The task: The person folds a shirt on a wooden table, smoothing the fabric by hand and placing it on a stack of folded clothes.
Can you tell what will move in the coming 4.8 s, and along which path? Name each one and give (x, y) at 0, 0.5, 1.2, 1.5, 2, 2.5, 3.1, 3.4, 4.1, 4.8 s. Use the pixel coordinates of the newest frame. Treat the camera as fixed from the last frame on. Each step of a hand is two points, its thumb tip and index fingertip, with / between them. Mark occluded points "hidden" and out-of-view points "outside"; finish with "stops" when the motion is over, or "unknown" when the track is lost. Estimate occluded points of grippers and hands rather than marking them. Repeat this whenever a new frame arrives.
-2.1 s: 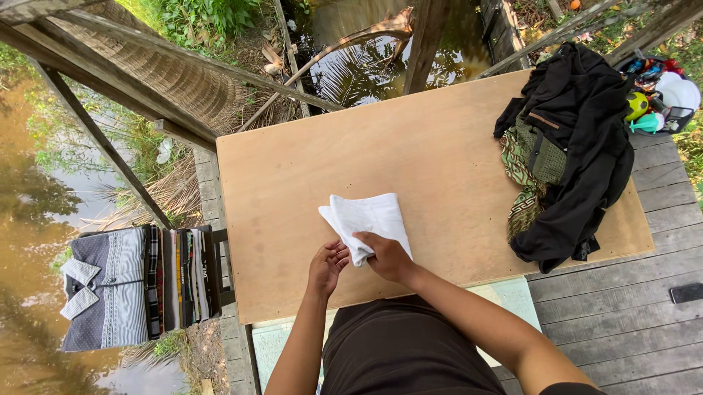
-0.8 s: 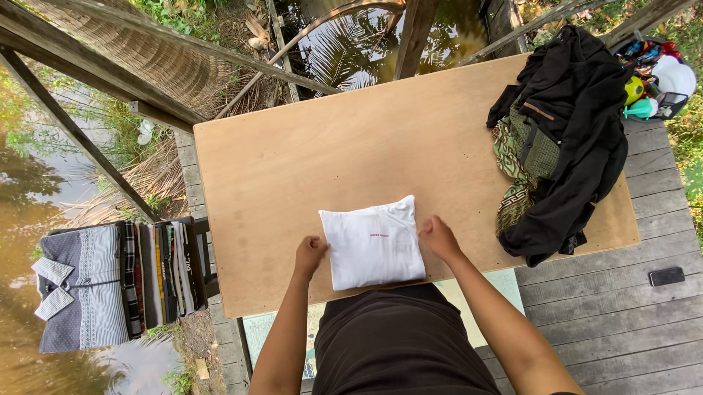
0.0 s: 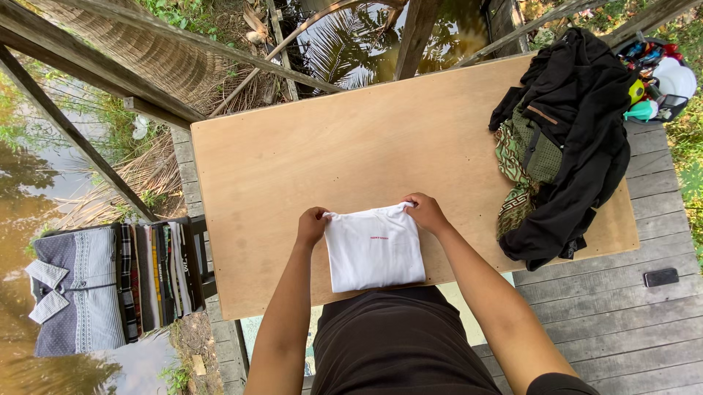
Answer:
left hand: (329, 216)/(329, 214) (324, 221)/(313, 222) (373, 260)/(361, 233) (369, 274)/(356, 247) (355, 269)/(335, 250) (341, 288)/(332, 285) (340, 289)/(334, 284) (339, 288)/(334, 283) (338, 287)/(332, 287) (366, 225)/(366, 217)
right hand: (404, 209)/(403, 202) (405, 212)/(415, 205) (392, 228)/(395, 205) (385, 264)/(383, 235) (404, 229)/(411, 212) (412, 260)/(416, 254) (359, 288)/(345, 268) (353, 268)/(336, 246) (334, 240)/(324, 217) (393, 250)/(397, 226)

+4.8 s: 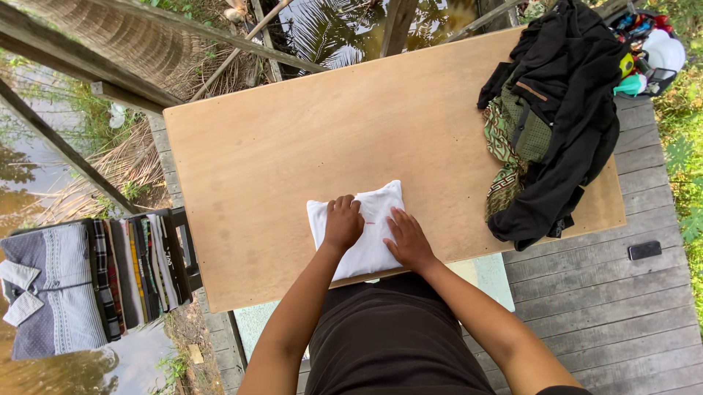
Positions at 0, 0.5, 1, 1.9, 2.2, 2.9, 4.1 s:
left hand: (358, 215)/(358, 206) (388, 191)/(396, 184) (383, 195)/(386, 185) (323, 200)/(319, 194) (319, 210)/(316, 206) (356, 235)/(335, 212) (328, 249)/(329, 243)
right hand: (386, 240)/(390, 216) (407, 245)/(408, 233) (395, 198)/(398, 185) (398, 193)/(397, 190) (398, 192)/(399, 191) (371, 231)/(381, 202) (392, 229)/(400, 234)

